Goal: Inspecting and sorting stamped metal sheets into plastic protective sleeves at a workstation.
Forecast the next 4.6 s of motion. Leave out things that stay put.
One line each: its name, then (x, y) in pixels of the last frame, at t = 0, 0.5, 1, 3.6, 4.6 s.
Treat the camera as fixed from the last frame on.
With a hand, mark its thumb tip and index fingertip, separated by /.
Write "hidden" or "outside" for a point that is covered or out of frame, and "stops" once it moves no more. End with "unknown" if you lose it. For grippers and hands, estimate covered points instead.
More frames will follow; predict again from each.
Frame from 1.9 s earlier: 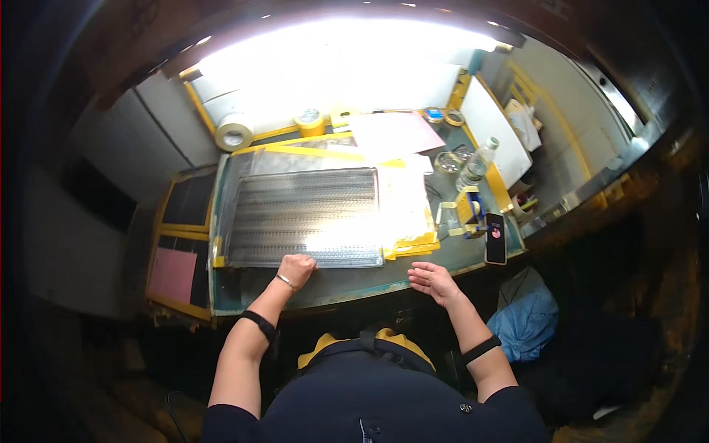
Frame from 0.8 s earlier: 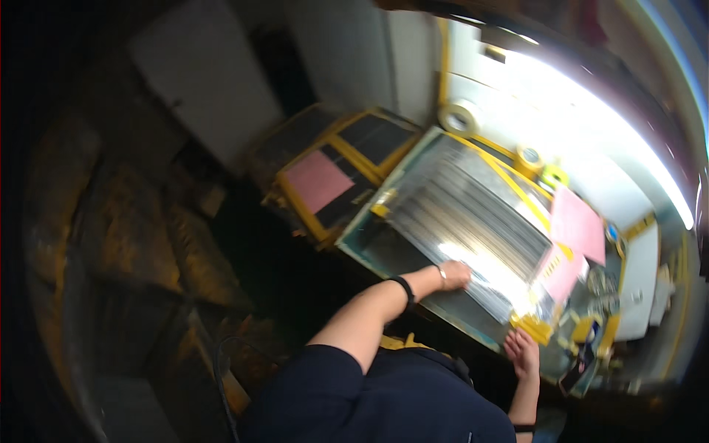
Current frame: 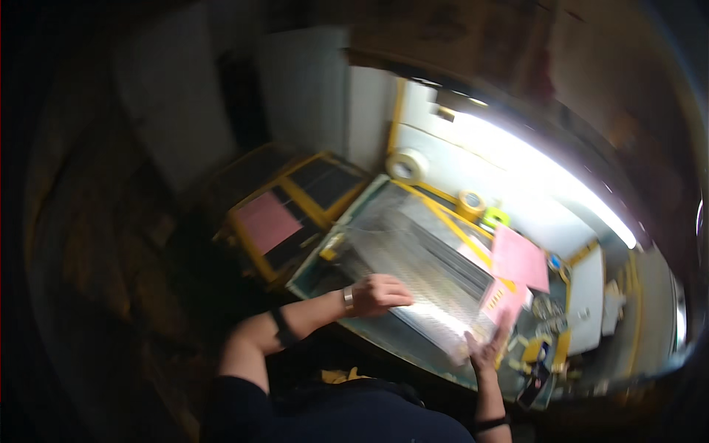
clear sheet with rows of dark marks: (419, 290) (403, 283) (418, 277) (413, 280) (472, 272)
left hand: (398, 302)/(409, 302) (177, 412)/(179, 409) (239, 434)/(246, 434) (90, 373)/(95, 377) (348, 239)/(353, 243)
right hand: (470, 336)/(505, 314) (450, 347)/(446, 338) (443, 340)/(443, 331) (472, 343)/(468, 330) (528, 358)/(528, 348)

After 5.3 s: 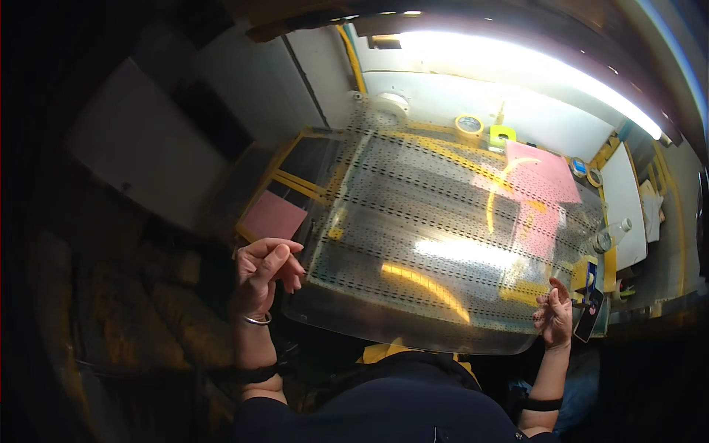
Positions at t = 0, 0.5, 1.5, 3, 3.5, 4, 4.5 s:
clear sheet with rows of dark marks: (443, 227) (459, 232) (444, 238) (436, 237) (428, 236) (435, 237) (427, 238)
left hand: (281, 247)/(297, 246) (293, 255)/(300, 248) (289, 251)/(297, 241) (265, 254)/(273, 240) (279, 254)/(286, 239) (280, 251)/(286, 238) (276, 258)/(294, 256)
right hand: (557, 290)/(551, 278) (554, 283)/(539, 271) (550, 290)/(541, 274) (540, 288)/(534, 274) (536, 293)/(541, 273) (536, 285)/(540, 263) (559, 286)/(560, 266)

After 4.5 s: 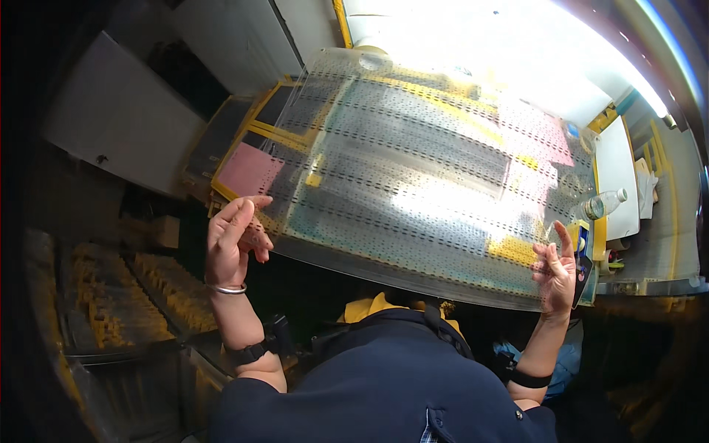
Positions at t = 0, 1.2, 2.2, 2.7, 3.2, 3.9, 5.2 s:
clear sheet with rows of dark marks: (415, 177) (424, 168) (433, 162) (465, 170) (459, 191) (458, 189) (460, 168)
left hand: (244, 201)/(265, 199) (219, 203)/(250, 213) (268, 227)/(278, 216) (233, 212)/(242, 206) (239, 201)/(257, 199) (230, 196)/(243, 194) (221, 202)/(235, 185)
right hand: (556, 244)/(557, 224) (557, 245)/(557, 223) (563, 256)/(566, 234) (568, 261)/(563, 230) (567, 248)/(559, 222) stops

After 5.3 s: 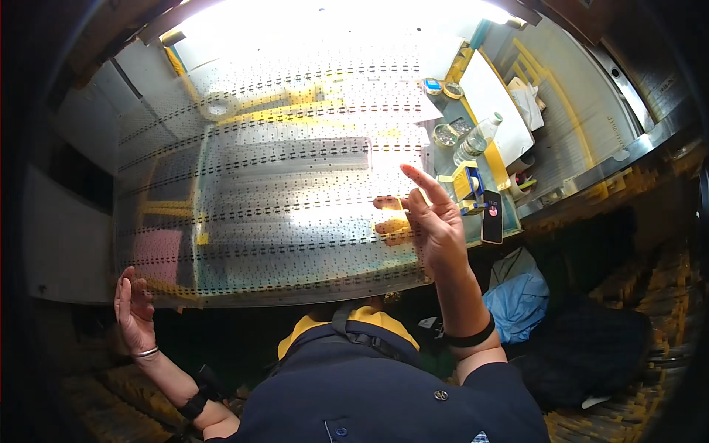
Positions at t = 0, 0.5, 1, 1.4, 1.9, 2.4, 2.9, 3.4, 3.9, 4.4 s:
clear sheet with rows of dark marks: (271, 168) (239, 184) (236, 194) (237, 184) (248, 175) (193, 194) (192, 195) (186, 189) (181, 187) (156, 211)
left hand: (122, 282)/(128, 266) (115, 279)/(142, 274) (118, 274)/(148, 272) (117, 284)/(148, 280) (163, 288)/(168, 275) (140, 275)/(142, 266) (148, 276)/(150, 266) (143, 280)/(144, 269) (138, 288)/(138, 278) (130, 302)/(129, 292)
right hand: (417, 192)/(404, 165) (434, 192)/(434, 167) (434, 187)/(431, 167) (436, 189)/(433, 170) (437, 193)/(433, 174) (374, 235)/(390, 229) (376, 231)/(386, 224) (397, 213)/(393, 220) (388, 221)/(392, 229) (367, 199)/(364, 190)

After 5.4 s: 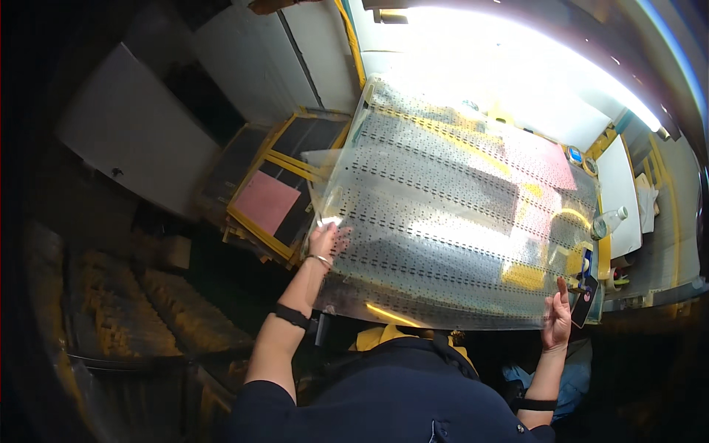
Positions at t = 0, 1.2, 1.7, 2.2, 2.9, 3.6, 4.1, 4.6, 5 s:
clear sheet with rows of dark marks: (443, 210) (461, 211) (476, 198) (454, 181) (442, 177) (438, 169) (431, 163) (443, 172) (448, 178)
clear sheet with rows of dark marks: (456, 213) (443, 212) (452, 197) (429, 179) (418, 175) (415, 166) (410, 163) (429, 174) (451, 180)
left hand: (333, 223)/(337, 222) (234, 227)/(275, 216) (271, 231)/(281, 215) (262, 218)/(269, 205) (250, 219)/(257, 207) (243, 223)/(249, 209) (241, 224)/(247, 210) (246, 223)/(252, 210) (280, 206)/(297, 198)
right hand: (558, 293)/(559, 277) (555, 288)/(553, 267) (563, 286)/(560, 263) (568, 277)/(559, 253) (581, 271)/(551, 254) (581, 275)/(553, 254) (580, 275)/(553, 255) (577, 275)/(557, 254) (581, 265)/(581, 248)

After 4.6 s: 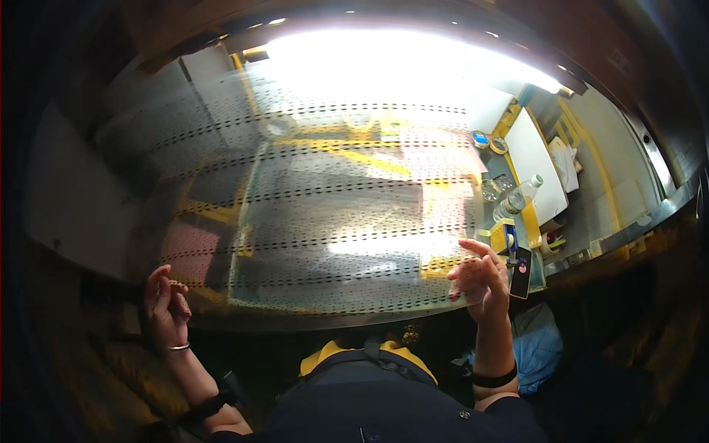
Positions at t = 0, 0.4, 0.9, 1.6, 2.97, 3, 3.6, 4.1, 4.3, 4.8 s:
clear sheet with rows of dark marks: (316, 194) (321, 198) (330, 191) (333, 185) (358, 172) (359, 167) (347, 183) (332, 198) (330, 204) (320, 217)
clear sheet with rows of dark marks: (318, 196) (324, 200) (333, 192) (337, 186) (360, 174) (361, 170) (349, 186) (334, 200) (332, 206) (322, 219)
left hand: (161, 279)/(165, 265) (179, 258)/(193, 248) (181, 262)/(207, 275) (181, 276)/(201, 306) (172, 269)/(174, 277) (173, 268)/(174, 275) (171, 277)/(175, 282) (197, 278)/(201, 277) (205, 260)/(213, 259) (262, 274)/(261, 277)
right hand: (490, 256)/(463, 242) (496, 245)/(493, 227) (498, 237)/(498, 221) (492, 234)/(491, 221) (503, 246)/(497, 229) (502, 246)/(495, 229) (483, 251)/(473, 236) (469, 238)/(461, 223) (482, 230)/(464, 216) (431, 279)/(433, 275)

